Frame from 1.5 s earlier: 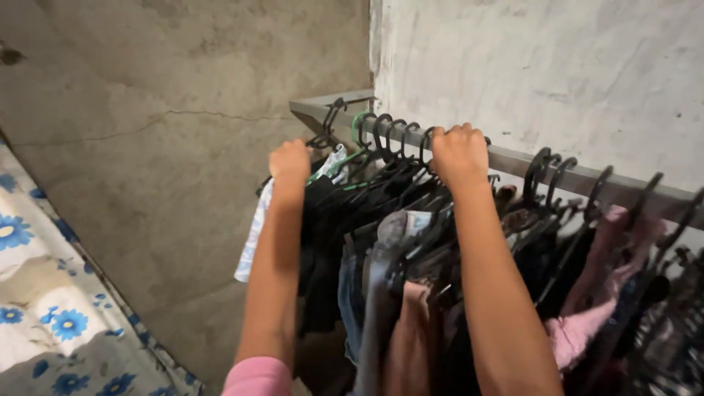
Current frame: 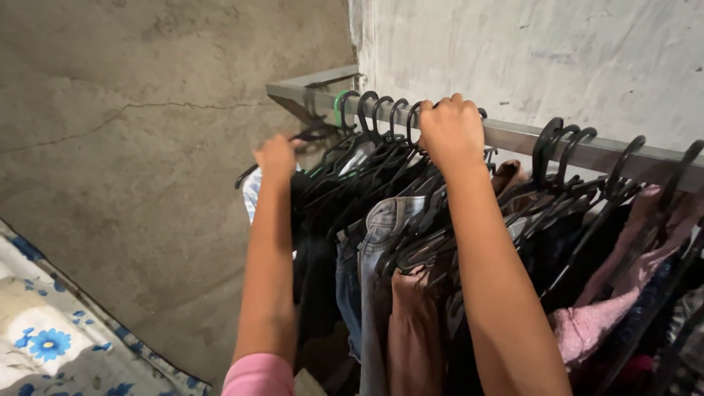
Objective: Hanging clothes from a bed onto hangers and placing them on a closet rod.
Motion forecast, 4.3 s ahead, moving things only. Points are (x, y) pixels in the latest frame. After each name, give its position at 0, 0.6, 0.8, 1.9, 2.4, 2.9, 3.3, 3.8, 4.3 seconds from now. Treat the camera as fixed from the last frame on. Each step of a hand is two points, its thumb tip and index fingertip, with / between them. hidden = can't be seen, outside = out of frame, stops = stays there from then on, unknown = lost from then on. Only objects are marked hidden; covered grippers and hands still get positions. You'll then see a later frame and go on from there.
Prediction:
blue and white patterned shorts on hanger: (253, 196) (263, 191) (261, 201) (287, 204) stops
left hand: (298, 138)/(292, 138) (309, 143)/(300, 147) (300, 142)/(288, 143) outside/(205, 375) outside outside outside outside outside
right hand: (433, 131)/(436, 120) (430, 130)/(432, 122) (430, 129)/(431, 123) (393, 141)/(397, 136) outside outside outside outside outside

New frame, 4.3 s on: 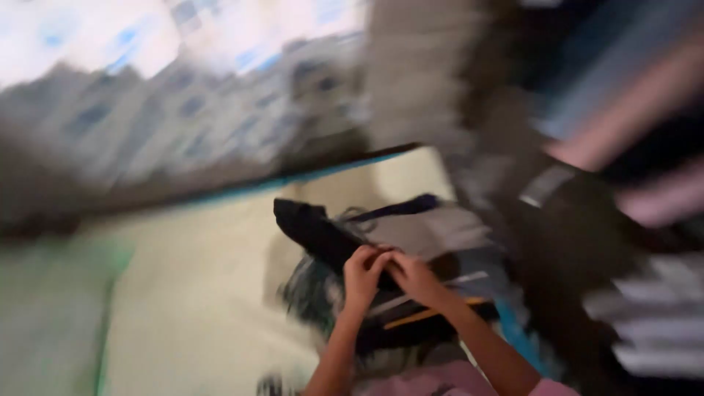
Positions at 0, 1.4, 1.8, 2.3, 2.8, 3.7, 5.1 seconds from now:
black garment on hanger: (328, 242) (575, 240) (605, 230) (610, 219) (570, 219) (573, 209) (569, 218)
light pink garment on hanger: (660, 192) (660, 192) outside outside outside outside outside
left hand: (387, 252)/(382, 250) (559, 233)/(544, 210) (565, 222)/(565, 216) (561, 204)/(565, 205) (526, 207)/(529, 205) (527, 196)/(529, 195) (529, 203)/(528, 200)
right hand: (387, 263)/(384, 258) outside outside outside outside outside (646, 175)/(627, 154)

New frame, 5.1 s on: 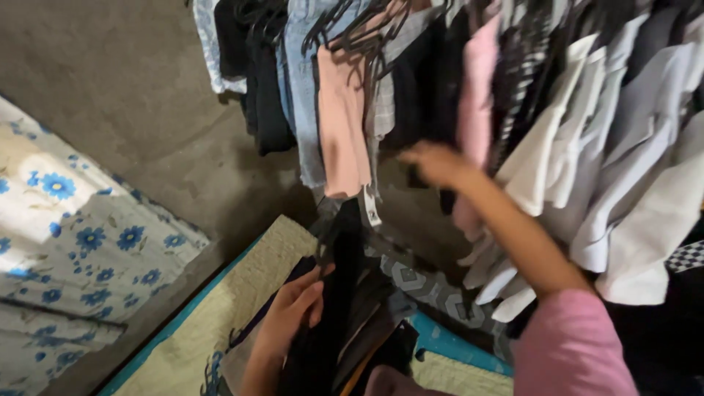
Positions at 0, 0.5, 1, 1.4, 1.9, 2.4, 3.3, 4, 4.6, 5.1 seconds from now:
black garment on hanger: (336, 299) (344, 291) (342, 297) (390, 280) (472, 225) (445, 208) (474, 136) (434, 165) hidden hidden
black and white checkered garment on hanger: (521, 82) (466, 162) (509, 128) (520, 123) (558, 67) (541, 92) (554, 53) (503, 83) hidden hidden
bunch of white garments on hangers: (572, 148) (583, 158) (618, 164) (633, 163) (646, 165) (628, 159) (608, 143) (560, 146) (560, 146) hidden
left hand: (319, 283)/(330, 268) (328, 286)/(338, 274) (332, 299)/(339, 279) (397, 268)/(416, 222) (522, 114)/(523, 109) (487, 114)/(490, 94) (504, 35)/outside (462, 71)/(474, 27) (300, 327)/(297, 310) outside
right hand: (427, 163)/(404, 153) (499, 110)/(474, 73) (559, 107)/(558, 59) (571, 105)/(565, 81) (577, 110)/(574, 82) (571, 118)/(568, 83) (537, 124)/(535, 103) (449, 155)/(445, 129) (319, 334)/(316, 331) (333, 378)/(315, 380)

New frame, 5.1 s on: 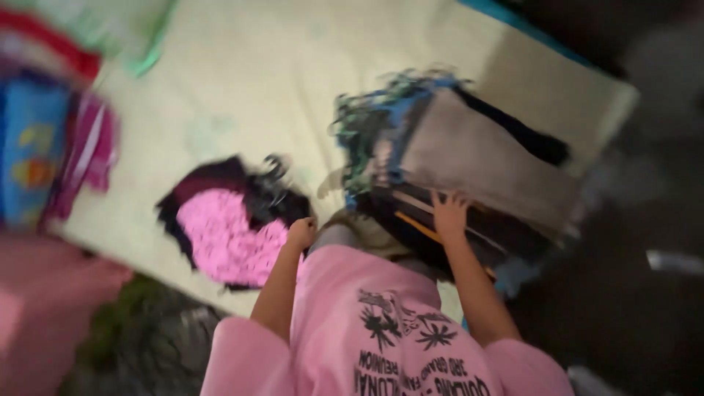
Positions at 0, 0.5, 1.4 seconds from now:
left hand: (314, 225)/(316, 218) (291, 232)/(284, 222) (272, 218)/(270, 222)
right hand: (439, 207)/(435, 187) (362, 200)/(349, 186) (360, 210)/(352, 195)

